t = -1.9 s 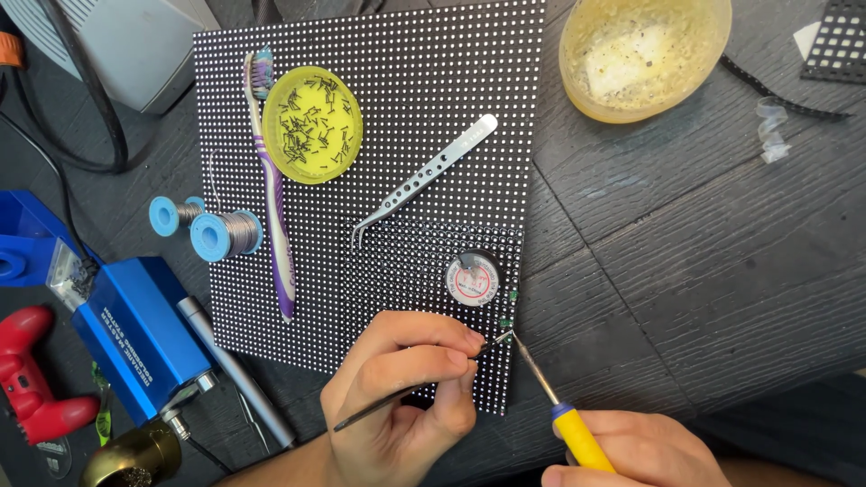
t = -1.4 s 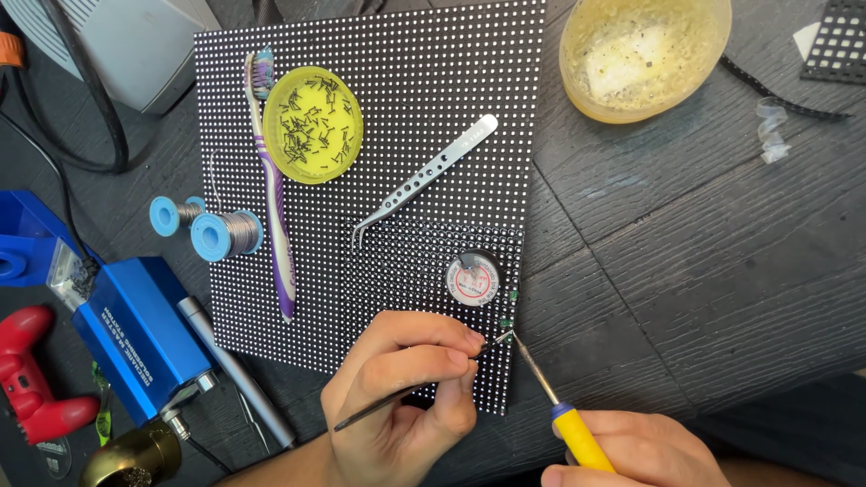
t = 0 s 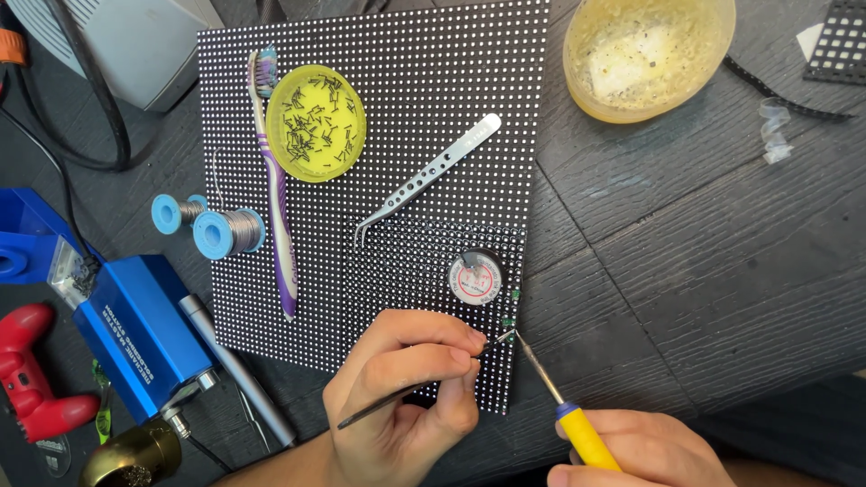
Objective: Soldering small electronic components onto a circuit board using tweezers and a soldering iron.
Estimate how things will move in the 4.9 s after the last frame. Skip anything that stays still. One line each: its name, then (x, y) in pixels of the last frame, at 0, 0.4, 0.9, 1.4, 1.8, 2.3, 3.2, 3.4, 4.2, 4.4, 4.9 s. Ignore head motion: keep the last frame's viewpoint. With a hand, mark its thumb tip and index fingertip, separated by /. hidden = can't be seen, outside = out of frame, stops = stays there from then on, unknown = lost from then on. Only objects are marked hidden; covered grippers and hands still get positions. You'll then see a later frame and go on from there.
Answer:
right hand: outside/(556, 468) outside/(555, 466) outside/(553, 466) (570, 481)/(539, 462) (568, 485)/(537, 468) outside/(550, 465) stops

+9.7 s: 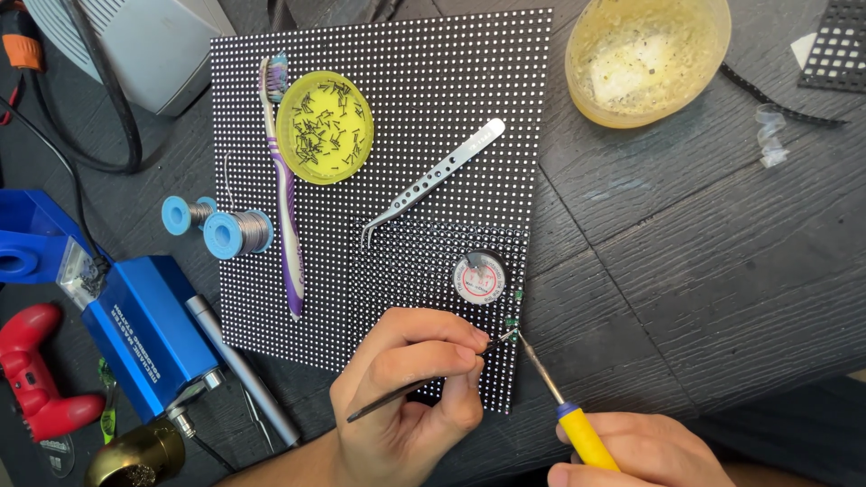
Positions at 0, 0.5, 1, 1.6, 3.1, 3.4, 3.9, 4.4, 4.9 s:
yellow-handled soldering iron: (571, 415) (570, 417) (583, 421) outside (585, 419) (593, 417) (598, 417) stops
black tweezers: (421, 381) (418, 382) (408, 354) (347, 328) stops
larger blue spool of solder wire: (238, 234) (238, 234) (238, 234) (238, 234) (422, 410) (430, 409) (439, 409) (444, 410) (448, 410)
left hand: (474, 358)/(466, 358) (474, 358)/(460, 358) (423, 427)/(406, 359) (282, 381)/(210, 352) (473, 358)/(471, 357) (471, 355)/(475, 353) (477, 349)/(479, 350) stops
right hand: outside/(557, 466) outside/(554, 470) outside/(575, 462) outside outside/(577, 483) outside/(581, 479) stops

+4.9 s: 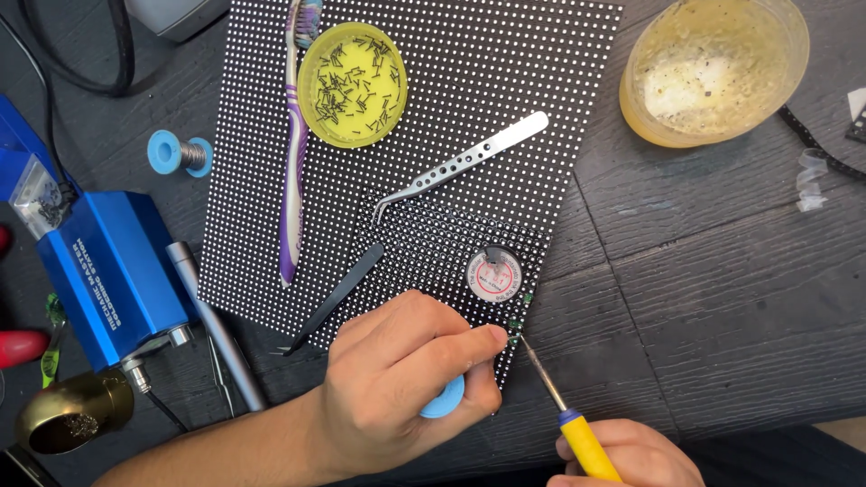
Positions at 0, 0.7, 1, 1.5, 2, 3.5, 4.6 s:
yellow-handled soldering iron: (572, 422) (573, 423) (572, 423) (571, 422) (569, 422) (577, 400) (574, 423)
black tweezers: (338, 295) (338, 295) (338, 295) (338, 295) (338, 295) (338, 295) (320, 348)
larger blue spool of solder wire: (441, 394) (445, 396) (445, 397) (439, 392) (425, 382) (200, 196) (238, 204)
left hand: (485, 336)/(493, 337) (487, 339)/(499, 338) (487, 340)/(499, 338) (491, 337)/(501, 339) (486, 336)/(492, 335) (246, 189)/(204, 198) (341, 389)/(360, 350)
right hand: outside/(550, 480) outside/(555, 479) outside/(551, 479) outside/(552, 482) outside/(547, 481) (568, 484)/(560, 457) outside/(562, 485)

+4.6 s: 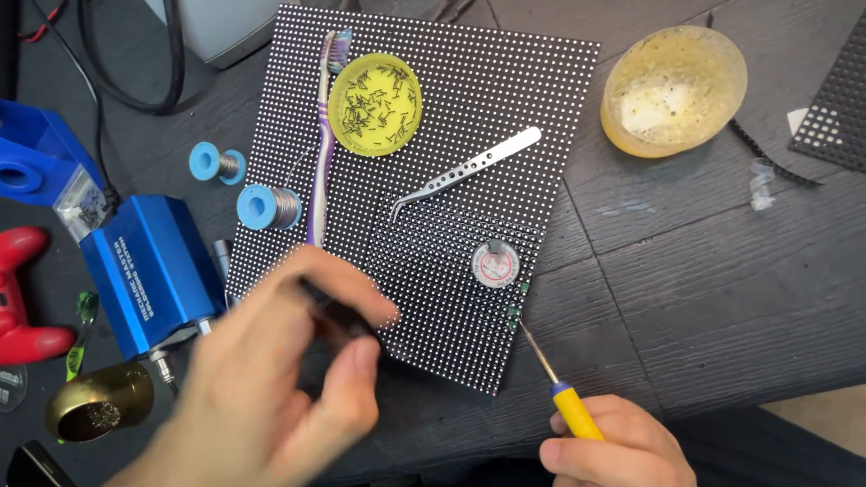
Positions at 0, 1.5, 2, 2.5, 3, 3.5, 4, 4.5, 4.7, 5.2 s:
yellow-handled soldering iron: (564, 396) (568, 411) (568, 413) (566, 415) (568, 410) (567, 403) (567, 407) stops
black tweezers: (345, 317) (432, 313) stops
left hand: (367, 337)/(383, 307) (477, 305)/(471, 292) (479, 304)/(473, 291) (480, 302)/(471, 292) (479, 303)/(474, 292) stops
right hand: (556, 461)/(553, 451) (561, 482)/(551, 461) (566, 484)/(549, 462) (563, 484)/(554, 464) (570, 480)/(550, 459) (569, 470)/(547, 453) (571, 475)/(548, 455) (569, 485)/(550, 460) stops

